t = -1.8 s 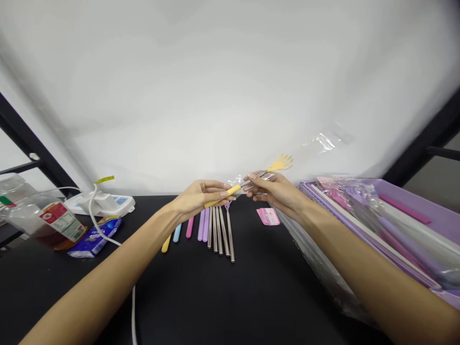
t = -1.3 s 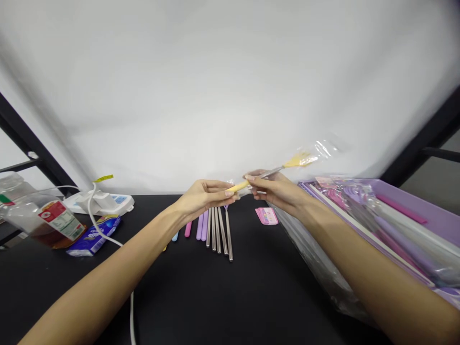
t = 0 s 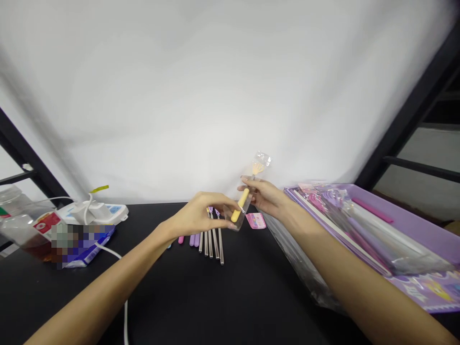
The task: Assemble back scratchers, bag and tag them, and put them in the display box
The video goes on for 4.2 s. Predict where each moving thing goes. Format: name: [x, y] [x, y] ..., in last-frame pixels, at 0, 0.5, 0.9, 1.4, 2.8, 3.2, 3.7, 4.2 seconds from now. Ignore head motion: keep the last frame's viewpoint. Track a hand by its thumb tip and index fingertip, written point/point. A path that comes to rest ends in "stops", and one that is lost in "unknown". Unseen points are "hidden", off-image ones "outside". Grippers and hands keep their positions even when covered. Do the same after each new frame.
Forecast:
yellow back scratcher: [247, 191] [243, 187] [244, 184] [246, 191] [242, 191] [238, 192] stops
clear plastic sleeve: [250, 186] [247, 177] [249, 174] [250, 179] [246, 182] [240, 185] [238, 186] [237, 188]
left hand: [238, 230]/[242, 212] [235, 229]/[234, 193] [234, 227]/[227, 198] [237, 235]/[236, 210] [241, 217]/[244, 213] [239, 219]/[241, 214] [240, 220]/[244, 211] [239, 221]/[244, 215]
right hand: [241, 179]/[244, 179] [238, 178]/[238, 172] [237, 182]/[235, 174] [252, 158]/[247, 158] [243, 157]/[240, 162] [235, 159]/[233, 164] [234, 162]/[232, 167] [233, 164]/[231, 169]

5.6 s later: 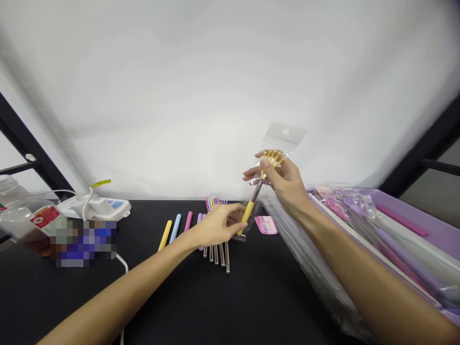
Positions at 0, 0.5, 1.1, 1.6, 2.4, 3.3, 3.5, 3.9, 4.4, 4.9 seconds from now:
yellow back scratcher: [256, 193] [259, 193] [268, 186] [272, 191] [269, 186] [256, 216] [257, 236] [257, 255] [251, 281] [250, 281]
clear plastic sleeve: [260, 183] [263, 183] [269, 180] [271, 185] [271, 179] [251, 223] [254, 244] [255, 265] [248, 283] [248, 284]
left hand: [249, 225]/[253, 220] [248, 240]/[253, 211] [250, 232]/[249, 198] [255, 245]/[264, 228] [246, 204]/[237, 207] [239, 195]/[231, 195] [231, 187]/[230, 185] [238, 206]/[233, 176] [242, 228]/[240, 194] [242, 231]/[241, 198]
right hand: [262, 158]/[257, 156] [267, 157]/[265, 155] [276, 153]/[276, 162] [278, 158]/[279, 167] [288, 153]/[287, 165] [243, 191]/[249, 200] [237, 214]/[248, 223] [240, 239]/[245, 239] [275, 239]/[264, 218] [273, 237]/[266, 218]

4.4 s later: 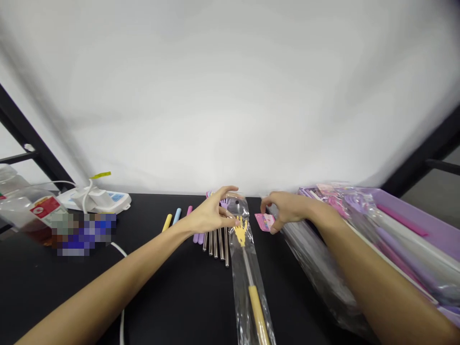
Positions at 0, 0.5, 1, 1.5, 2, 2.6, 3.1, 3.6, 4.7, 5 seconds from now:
yellow back scratcher: [249, 275] [249, 275] [250, 277] [251, 281] [251, 284] [251, 281] [247, 280] [243, 279] [239, 276] [241, 275]
clear plastic sleeve: [247, 277] [247, 278] [248, 278] [248, 282] [249, 284] [248, 282] [244, 281] [240, 280] [235, 278] [237, 277]
pink label tag: [267, 222] [268, 222] [266, 221] [248, 199] [245, 197] [241, 200] [243, 200] [244, 198] [246, 195] [246, 199]
left hand: [242, 223]/[241, 190] [242, 226]/[242, 194] [243, 228]/[243, 196] [245, 230]/[246, 195] [246, 230]/[244, 190] [246, 227]/[243, 187] [246, 227]/[240, 185] [246, 226]/[241, 186] [247, 223]/[250, 206] [249, 220]/[249, 208]
right hand: [275, 235]/[264, 215] [272, 233]/[266, 215] [269, 226]/[268, 213] [253, 196]/[253, 197] [247, 192]/[243, 190] [245, 195]/[241, 189] [248, 194]/[244, 193] [249, 191]/[244, 190] [245, 191]/[252, 190] [247, 196]/[247, 185]

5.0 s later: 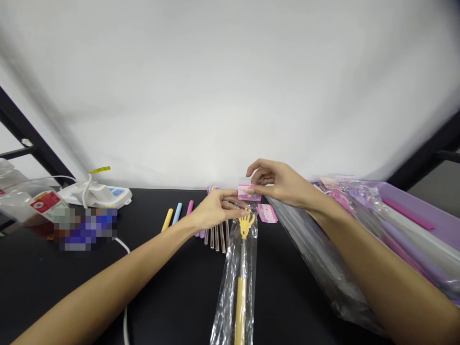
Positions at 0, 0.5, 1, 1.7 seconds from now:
yellow back scratcher: [243, 268] [246, 264] [249, 261] [315, 199]
clear plastic sleeve: [239, 270] [242, 268] [246, 266] [311, 198]
pink label tag: [249, 193] [245, 194] [241, 191] [251, 151]
left hand: [250, 215]/[251, 202] [249, 210]/[250, 196] [249, 204]/[248, 191] [268, 158]/[255, 154]
right hand: [248, 190]/[249, 179] [247, 188]/[246, 186] [247, 191]/[249, 184] [306, 195]/[304, 188]

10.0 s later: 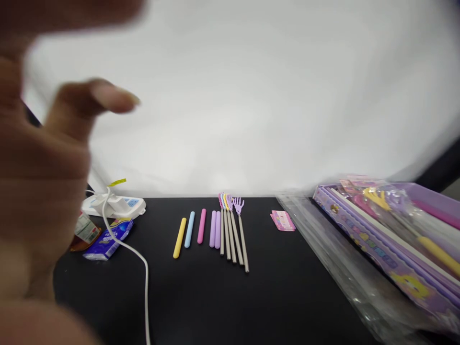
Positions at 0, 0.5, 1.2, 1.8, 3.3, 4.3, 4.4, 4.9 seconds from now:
yellow handle grip: [180, 238] [180, 238] [185, 236] [194, 238] [205, 250] stops
blue handle grip: [189, 229] [189, 229] [189, 229] [200, 229] [207, 245] stops
pink handle grip: [201, 226] [201, 226] [201, 226] [207, 226] [215, 246] stops
purple-claw metal scratcher shaft: [242, 235] [242, 235] [242, 235] [243, 234] [250, 216] [253, 211] [255, 209] [257, 181]

